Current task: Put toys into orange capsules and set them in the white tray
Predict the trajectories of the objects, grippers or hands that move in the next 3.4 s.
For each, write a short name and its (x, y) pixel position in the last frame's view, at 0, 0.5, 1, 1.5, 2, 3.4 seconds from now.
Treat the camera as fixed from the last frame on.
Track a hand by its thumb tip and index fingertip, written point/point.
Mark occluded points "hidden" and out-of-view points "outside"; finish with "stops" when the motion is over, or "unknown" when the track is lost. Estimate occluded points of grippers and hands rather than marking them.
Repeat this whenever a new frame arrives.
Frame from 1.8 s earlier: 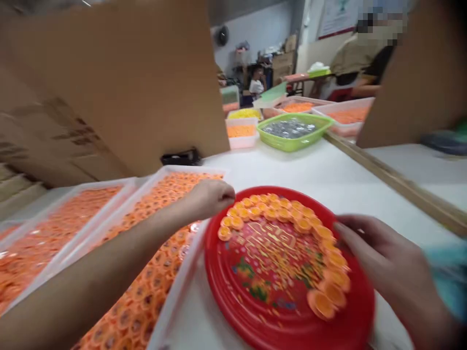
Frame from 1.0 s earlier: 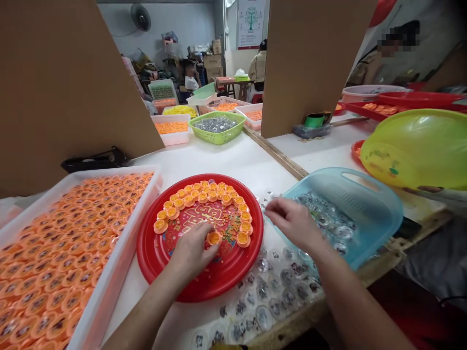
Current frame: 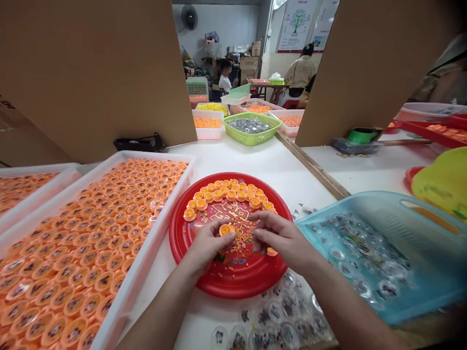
orange capsule: (226, 231) (229, 231) (235, 232) (237, 232) (237, 231) (231, 230)
clear printed toy disc: (252, 230) (230, 226) (235, 232) (238, 232) (239, 231) (232, 228)
left hand: (238, 231)/(234, 223) (229, 222)/(232, 221) (234, 227)/(229, 227) (237, 227)/(239, 227) (238, 228)/(238, 221) (239, 233)/(234, 227)
right hand: (256, 231)/(251, 224) (231, 223)/(230, 220) (240, 235)/(233, 228) (240, 236)/(232, 228) (241, 234)/(236, 223) (239, 234)/(236, 227)

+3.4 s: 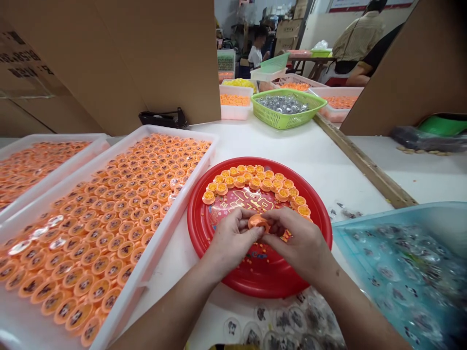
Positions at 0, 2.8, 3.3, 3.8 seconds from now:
left hand: (265, 228)/(260, 219) (151, 135)/(146, 134) (151, 130)/(148, 131) (183, 130)/(185, 127)

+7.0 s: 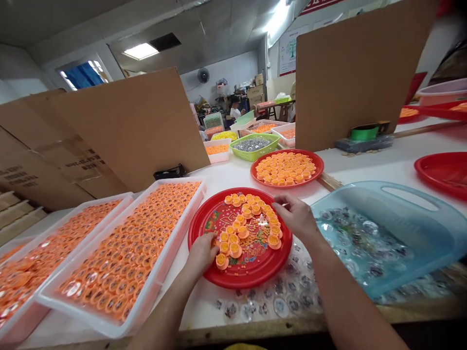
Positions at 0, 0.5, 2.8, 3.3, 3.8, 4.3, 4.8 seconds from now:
orange capsule: hidden (220, 238) (217, 224) (222, 221) (231, 226) (258, 231) (248, 234)
clear printed toy disc: hidden hidden hidden hidden (284, 228) (272, 230) (249, 233)
left hand: (217, 246)/(219, 239) (224, 243)/(224, 232) (220, 227)/(223, 222) (221, 221)/(228, 216) (227, 218)/(233, 221) (255, 223)/(262, 228) (247, 226)/(251, 232)
right hand: (277, 203)/(276, 203) (308, 265)/(299, 257) unknown

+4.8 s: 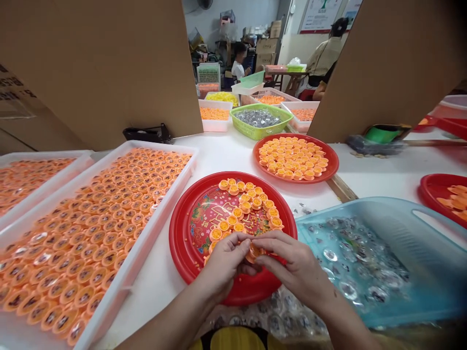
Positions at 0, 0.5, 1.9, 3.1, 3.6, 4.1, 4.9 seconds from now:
orange capsule: (255, 251) (253, 249) (242, 249) hidden hidden hidden hidden
clear printed toy disc: (256, 249) (254, 249) (242, 247) hidden hidden hidden hidden
left hand: (254, 240)/(255, 242) (252, 242)/(252, 241) (249, 252)/(246, 243) outside outside (189, 269)/(189, 251) (211, 268)/(212, 258)
right hand: (261, 256)/(251, 247) (259, 257)/(250, 243) (250, 256)/(249, 249) unknown

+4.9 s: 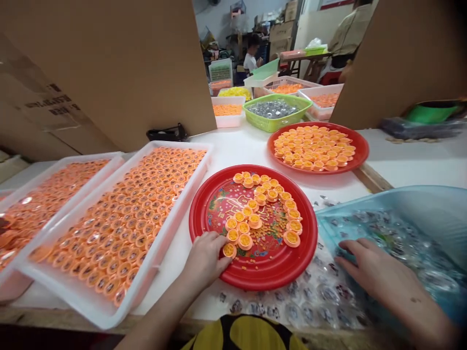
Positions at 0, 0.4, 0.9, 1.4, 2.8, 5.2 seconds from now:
orange capsule: (229, 251) (212, 241) (219, 237) (258, 250) (254, 250) (46, 255)
left hand: (228, 256)/(229, 247) (209, 245)/(216, 237) (224, 245)/(224, 235) (256, 261)/(262, 249) (252, 253)/(264, 243) (39, 253)/(36, 252)
right hand: (340, 256)/(340, 252) (340, 252)/(344, 252) (329, 253)/(328, 234) (263, 254)/(253, 244) (262, 256)/(251, 247) unknown

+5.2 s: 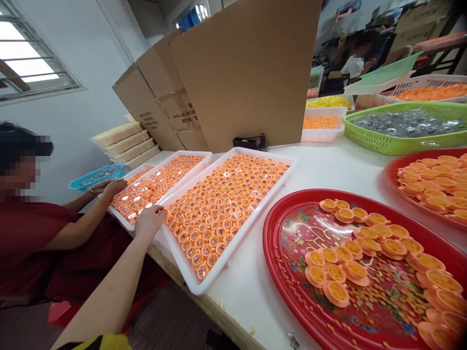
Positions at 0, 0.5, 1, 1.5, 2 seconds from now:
left hand: (164, 211)/(162, 209) (168, 213)/(163, 210) (207, 217)/(204, 211) (318, 283)/(316, 271) (306, 280)/(307, 275)

